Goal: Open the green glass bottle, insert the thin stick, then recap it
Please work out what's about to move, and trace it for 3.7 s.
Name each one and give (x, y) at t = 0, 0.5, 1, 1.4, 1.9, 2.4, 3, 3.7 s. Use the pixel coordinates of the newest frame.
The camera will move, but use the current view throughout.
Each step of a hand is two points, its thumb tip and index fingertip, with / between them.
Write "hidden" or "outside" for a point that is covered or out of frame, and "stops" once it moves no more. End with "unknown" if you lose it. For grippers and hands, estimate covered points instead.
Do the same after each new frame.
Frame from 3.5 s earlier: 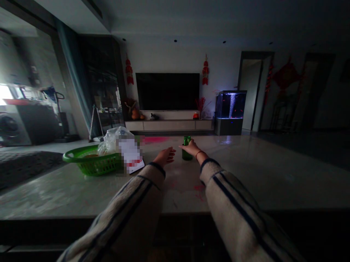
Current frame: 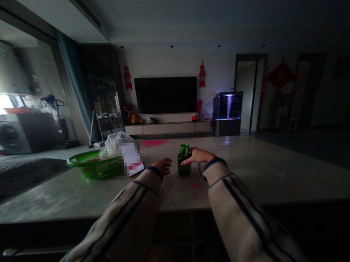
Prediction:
green glass bottle: (184, 164) (184, 158) (183, 150) (182, 151) (170, 154) (175, 156) stops
shiny green bottle cap: (185, 150) (186, 145) (188, 136) (187, 137) (173, 140) (181, 145) stops
right hand: (182, 166)/(180, 159) (180, 156)/(180, 152) (182, 144)/(184, 144) (181, 146)/(183, 144) (193, 133)/(190, 137) (185, 139)/(186, 143) (181, 143)/(182, 144) (184, 143)/(183, 137)

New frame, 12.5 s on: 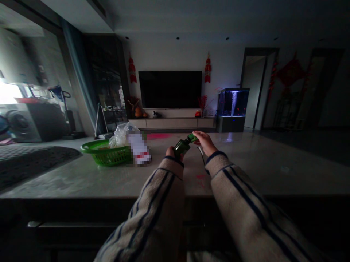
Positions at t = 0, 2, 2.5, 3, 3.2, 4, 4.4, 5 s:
green glass bottle: (181, 148) (182, 148) (182, 147) (182, 147) (181, 147) (182, 145) (185, 145) (192, 148)
shiny green bottle cap: (192, 138) (211, 148) (212, 149) stops
right hand: (193, 133)/(193, 133) (211, 149)/(213, 145) (208, 142)/(214, 137) (190, 143)/(190, 140) (186, 147)/(186, 144) (184, 145)/(183, 142) (185, 143)/(186, 141) (189, 146)/(192, 143)

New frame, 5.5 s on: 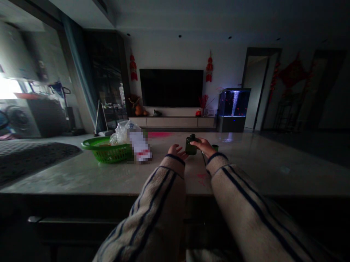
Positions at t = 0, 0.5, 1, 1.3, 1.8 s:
right hand: (190, 143)/(191, 140) (189, 144)/(189, 141) (184, 145)/(188, 141) (185, 145)/(189, 141) (185, 150)/(187, 144)

